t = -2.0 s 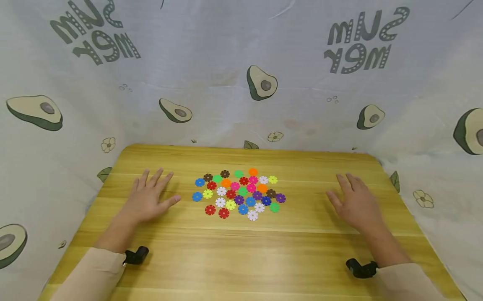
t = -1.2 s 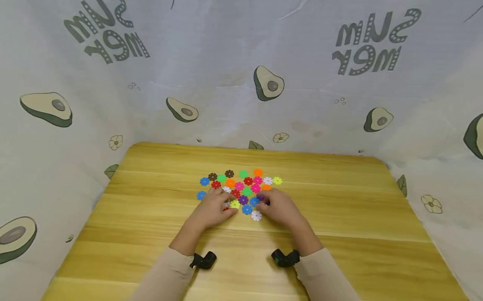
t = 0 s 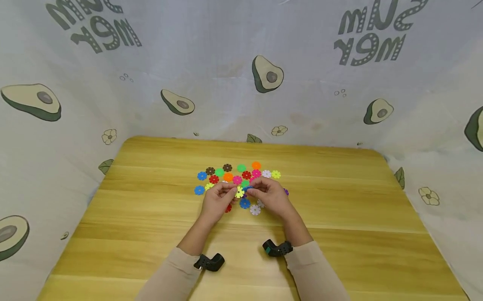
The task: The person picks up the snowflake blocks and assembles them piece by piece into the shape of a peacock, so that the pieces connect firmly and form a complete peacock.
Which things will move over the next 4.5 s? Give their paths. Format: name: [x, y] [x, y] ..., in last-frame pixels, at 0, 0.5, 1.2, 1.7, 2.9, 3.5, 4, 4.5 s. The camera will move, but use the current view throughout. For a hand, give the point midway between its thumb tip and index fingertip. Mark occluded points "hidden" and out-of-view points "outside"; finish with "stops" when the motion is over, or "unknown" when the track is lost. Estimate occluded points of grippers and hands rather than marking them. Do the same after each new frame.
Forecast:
light blue snowflake block: [247, 189] [245, 191] [239, 184] [238, 183] [239, 183] [233, 182] [231, 184] [232, 187]
purple snowflake block: [244, 196] [244, 194] [244, 192] [245, 193] [244, 187] [240, 184] stops

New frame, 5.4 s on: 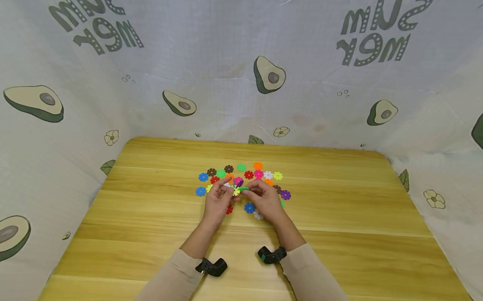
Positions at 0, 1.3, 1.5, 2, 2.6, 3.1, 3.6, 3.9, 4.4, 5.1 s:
purple snowflake block: hidden [261, 192] [261, 191] [253, 187] [251, 189] [249, 191] [246, 183] stops
white snowflake block: hidden [263, 204] [263, 204] [263, 204] [263, 204] [263, 204] [263, 204] [263, 202] [253, 191] [250, 193]
left hand: [240, 184] [243, 186] [244, 187] [243, 188] [245, 188] [245, 188] [243, 192] [246, 192] stops
right hand: [253, 191] [272, 187] [270, 193] [265, 189] [260, 192] [257, 193] [270, 206] [270, 205] [261, 193] [261, 193]

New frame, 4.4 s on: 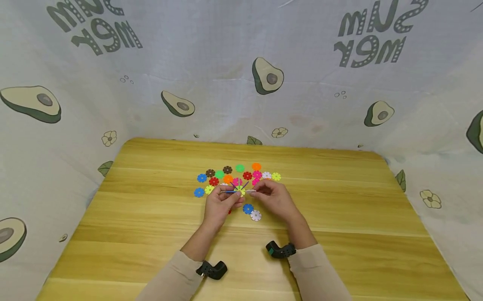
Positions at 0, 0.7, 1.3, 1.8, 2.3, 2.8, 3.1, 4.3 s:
green snowflake block: [241, 185] [241, 186] [236, 185] [241, 190] [245, 193] [245, 195] [244, 194] [241, 191]
purple snowflake block: [247, 185] [247, 186] [242, 186] [248, 191] [251, 197] [251, 200] [250, 196] [247, 194]
white snowflake block: [251, 191] [249, 193] [243, 193] [249, 197] [251, 204] [250, 206] [250, 203] [250, 200]
dark blue snowflake block: hidden hidden [269, 196] [258, 184] [250, 186] [247, 189] [246, 186] [241, 185]
left hand: [246, 192] [246, 193] [242, 188] [251, 192] [255, 196] [255, 199] [254, 197] [253, 195]
right hand: [260, 194] [260, 193] [276, 199] [269, 186] [261, 186] [257, 188] [266, 181] [274, 188]

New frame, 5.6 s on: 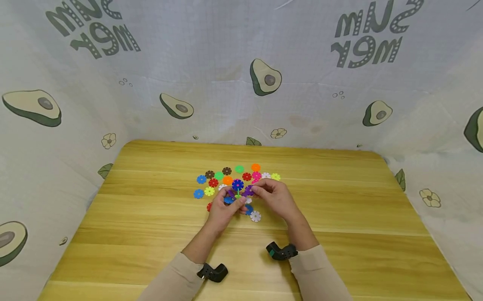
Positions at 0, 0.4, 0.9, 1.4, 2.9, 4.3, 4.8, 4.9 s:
yellow snowflake block: [238, 197] [239, 197] [237, 196] [235, 194] [235, 194] [228, 190] stops
purple snowflake block: [231, 194] [232, 196] [230, 194] [227, 192] [227, 193] [222, 190] stops
green snowflake block: [238, 191] [238, 192] [237, 191] [233, 190] [233, 189] [227, 185] stops
purple snowflake block: [244, 194] [245, 195] [244, 193] [241, 190] [241, 190] [234, 185] stops
white snowflake block: [248, 200] [249, 201] [247, 198] [245, 196] [244, 196] [239, 190] stops
dark blue snowflake block: [238, 185] [237, 186] [235, 185] [231, 182] [231, 182] [223, 178] stops
purple snowflake block: [250, 190] [250, 190] [249, 188] [245, 184] [244, 184] [237, 179] [240, 181] [241, 181]
brown snowflake block: hidden [275, 187] [271, 188] [251, 192] [263, 202] stops
orange snowflake block: hidden [266, 183] [266, 183] hidden [266, 185] [259, 190] stops
light blue snowflake block: [249, 209] [249, 209] [249, 209] [249, 209] [249, 209] [249, 209] [247, 207] [249, 199]
left hand: [251, 195] [251, 197] [250, 195] [248, 193] [247, 193] [240, 189] stops
right hand: [263, 188] [289, 183] [280, 188] [263, 193] [275, 187] [269, 191] [255, 208] [256, 202]

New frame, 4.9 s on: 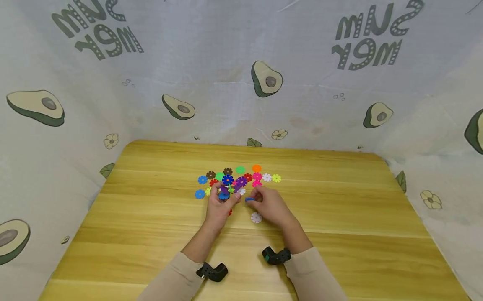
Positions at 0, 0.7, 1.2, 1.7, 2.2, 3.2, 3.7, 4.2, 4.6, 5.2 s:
light blue snowflake block: [224, 196] [223, 195] [223, 194] [222, 195] [225, 193] [224, 191] [223, 190] [225, 188] [226, 187] [234, 191]
purple snowflake block: [224, 190] [224, 188] [224, 188] [223, 188] [225, 186] [226, 186] [226, 185] [229, 184] [234, 186] [240, 193]
green snowflake block: [229, 186] [230, 186] [230, 185] [229, 185] [232, 183] [233, 184] [233, 182] [237, 186] [240, 190] [244, 199]
purple snowflake block: [238, 186] [238, 187] [238, 186] [236, 185] [240, 186] [241, 186] [238, 186] [240, 192] [242, 197] [241, 206]
white snowflake block: [241, 191] [242, 193] [242, 192] [240, 191] [243, 192] [244, 193] [241, 192] [240, 197] [237, 204] hidden
dark blue snowflake block: [228, 180] [228, 178] [230, 178] [227, 178] [232, 177] [233, 176] [233, 175] [239, 179] [246, 186] [251, 200]
purple snowflake block: [241, 181] [242, 182] [242, 181] [240, 180] [245, 182] [246, 182] [244, 182] [244, 190] [247, 199] [245, 209]
orange snowflake block: [259, 191] [259, 191] [259, 191] [259, 191] [259, 191] [259, 191] [259, 191] [261, 191] [260, 184] [246, 187]
white snowflake block: [256, 217] [256, 217] [256, 217] [256, 219] [253, 192] [250, 194] [246, 192] [243, 202] [240, 209] [235, 214]
right hand: [257, 203] [257, 192] [258, 191] [261, 212] [263, 193] [261, 195] [266, 190] [270, 194] [271, 186] [257, 188]

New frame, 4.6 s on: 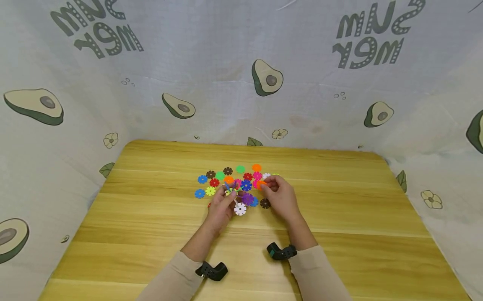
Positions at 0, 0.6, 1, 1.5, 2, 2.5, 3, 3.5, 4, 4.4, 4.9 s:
yellow snowflake block: [232, 191] [233, 197] [232, 198] [234, 196] [238, 201] [238, 201] [237, 201] [236, 201] [237, 196] stops
light blue snowflake block: [226, 186] [234, 190] [234, 190] [239, 191] [246, 195] [246, 195] [244, 195] [239, 192] [235, 189] [232, 191] hidden
purple snowflake block: [234, 186] [240, 193] [240, 193] [244, 194] [250, 202] [250, 203] [248, 202] [247, 202] [241, 191] stops
green snowflake block: [240, 190] [244, 199] [243, 199] [245, 202] [248, 208] [249, 210] [247, 209] [246, 208] [243, 196] stops
purple snowflake block: [242, 196] [242, 205] [241, 206] [240, 208] [244, 213] [243, 215] [242, 214] [242, 214] [242, 204] [248, 202] [248, 201]
dark blue snowflake block: [246, 186] [251, 200] [251, 200] [251, 202] [255, 210] [255, 212] [254, 211] [254, 210] [250, 195] [253, 192] [250, 189]
purple snowflake block: [248, 199] [245, 209] [245, 209] [242, 212] [244, 217] [243, 219] [243, 218] [243, 218] [246, 207] [252, 204] [254, 202]
brown snowflake block: [265, 203] [265, 203] [265, 203] [265, 203] [265, 203] [265, 203] [265, 203] [265, 203] [265, 203] [263, 206] [261, 182]
orange snowflake block: [260, 184] [247, 186] [245, 188] [250, 191] [257, 199] [256, 201] [255, 200] [254, 199] [245, 184] [244, 182] [240, 183]
light blue snowflake block: [254, 202] [256, 202] [257, 201] [258, 201] [253, 186] [250, 187] [249, 188] [246, 188] [233, 179] [231, 182] [227, 187]
white snowflake block: [240, 209] [236, 214] [235, 214] hidden hidden hidden hidden [235, 219] [235, 213] [244, 212] [248, 214]
left hand: [245, 189] [249, 191] [249, 192] [251, 192] [256, 198] [256, 200] [255, 199] [253, 197] [245, 190] [248, 194] [250, 196]
right hand: [271, 185] [258, 187] [258, 187] [263, 201] [262, 184] [260, 186] [259, 188] [258, 188] [271, 192] [272, 208] [274, 183]

